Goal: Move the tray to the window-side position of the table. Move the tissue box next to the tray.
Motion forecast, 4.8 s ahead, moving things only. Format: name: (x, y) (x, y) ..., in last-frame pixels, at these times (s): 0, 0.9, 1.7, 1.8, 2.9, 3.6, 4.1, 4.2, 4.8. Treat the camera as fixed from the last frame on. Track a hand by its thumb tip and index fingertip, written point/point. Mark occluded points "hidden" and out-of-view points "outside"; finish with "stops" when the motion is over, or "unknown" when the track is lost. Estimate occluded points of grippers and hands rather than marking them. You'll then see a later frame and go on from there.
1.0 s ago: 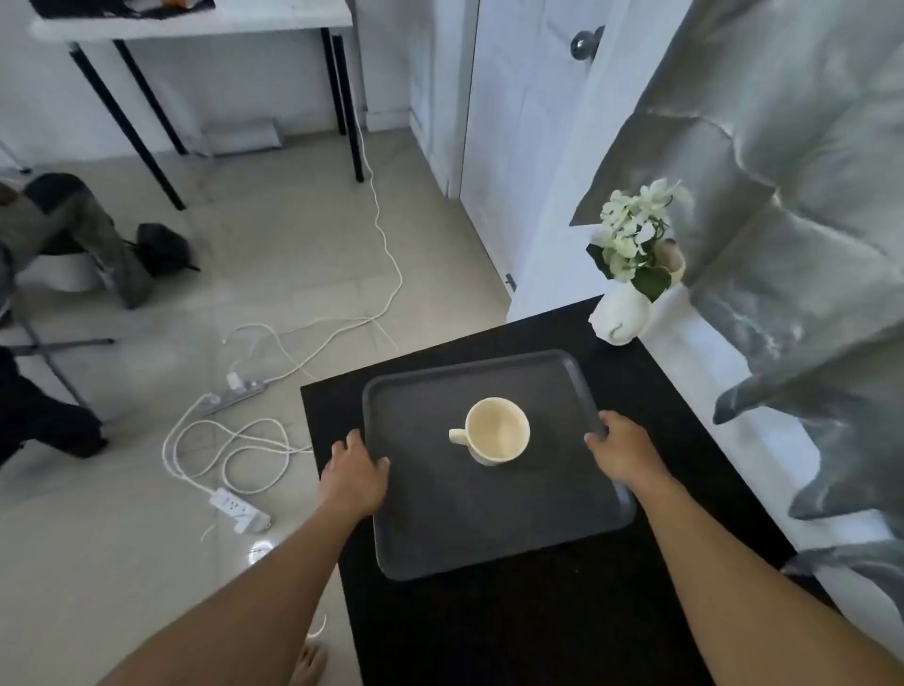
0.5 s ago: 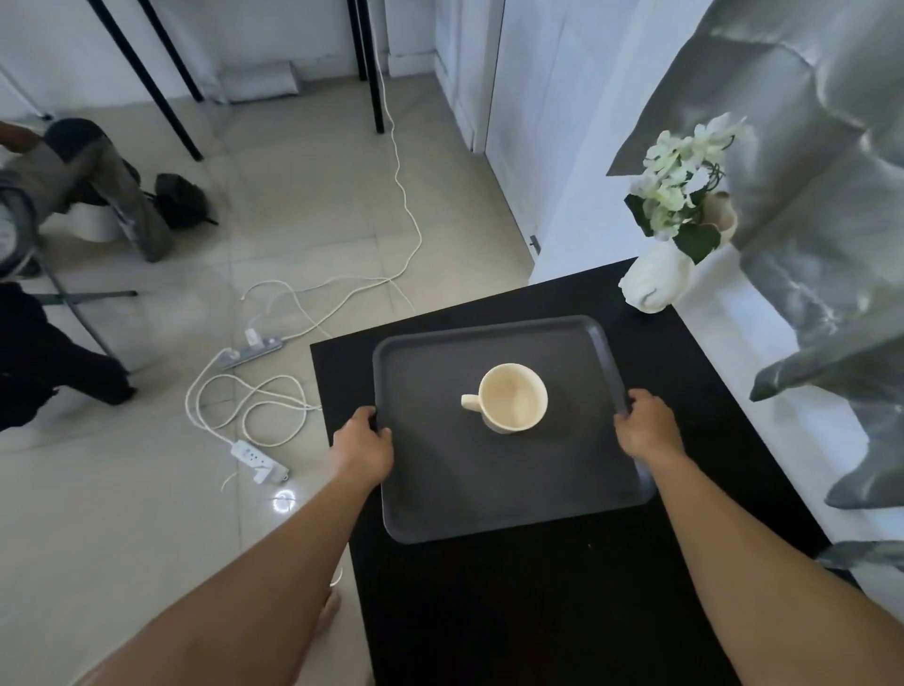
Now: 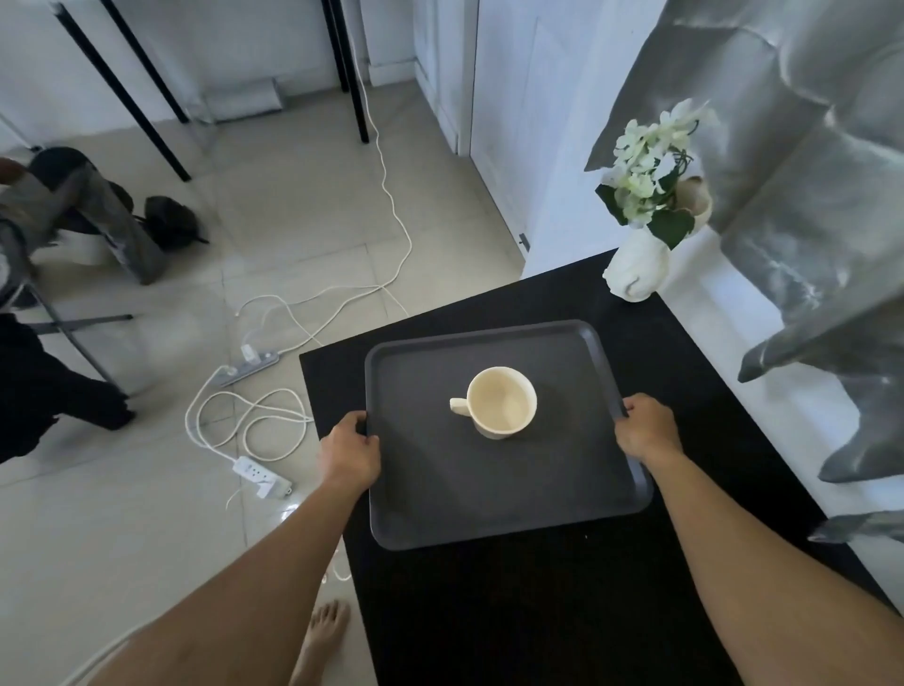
dark gray tray: (501, 434) (597, 445) (644, 453) (647, 452) (653, 449) (644, 432) stops
cream mug: (500, 403) (632, 422) (684, 440) (686, 440) (688, 437) (684, 428) stops
left hand: (371, 435)/(362, 415) (508, 342)/(519, 320) (596, 330)/(612, 322) (598, 328)/(613, 320) (624, 339)/(625, 320) (890, 550)/(869, 532) outside outside outside
right hand: (619, 424)/(620, 413) (721, 559)/(729, 561) (738, 596)/(733, 595) (738, 593)/(735, 590) (728, 597)/(753, 602) outside outside outside outside

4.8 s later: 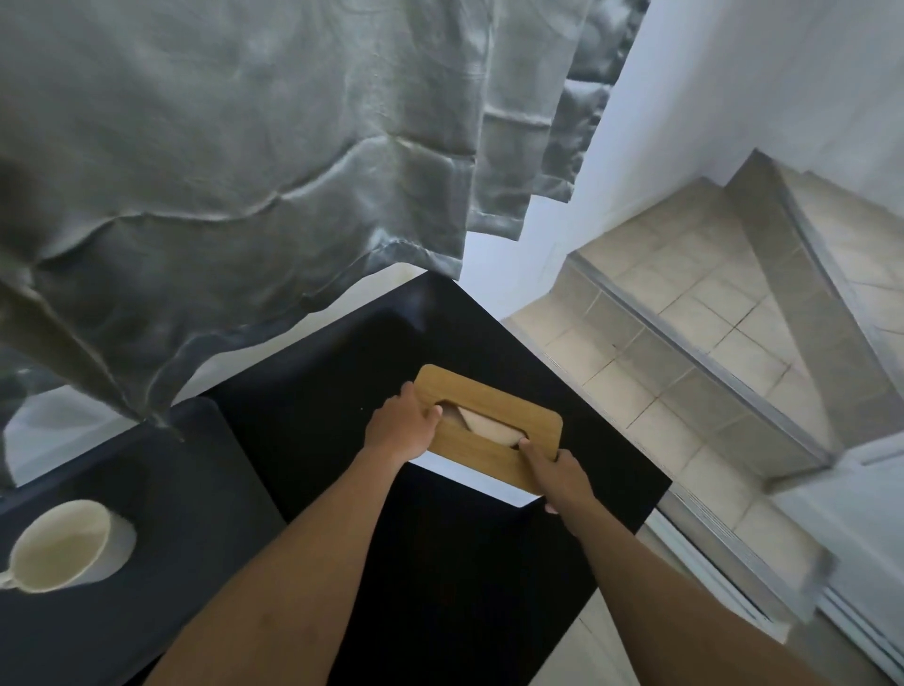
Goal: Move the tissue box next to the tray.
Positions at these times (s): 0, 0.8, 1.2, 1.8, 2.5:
white tissue box with wooden lid: (483, 434) (424, 380) (354, 362) (334, 356) (329, 350)
left hand: (439, 405)/(413, 392) (395, 363)/(368, 364) (321, 349)/(273, 353) (293, 341)/(257, 358) (287, 334)/(258, 355)
right hand: (521, 440)/(545, 457) (471, 348)/(488, 359) (394, 318)/(405, 321) (365, 305)/(377, 311) (362, 291)/(374, 309)

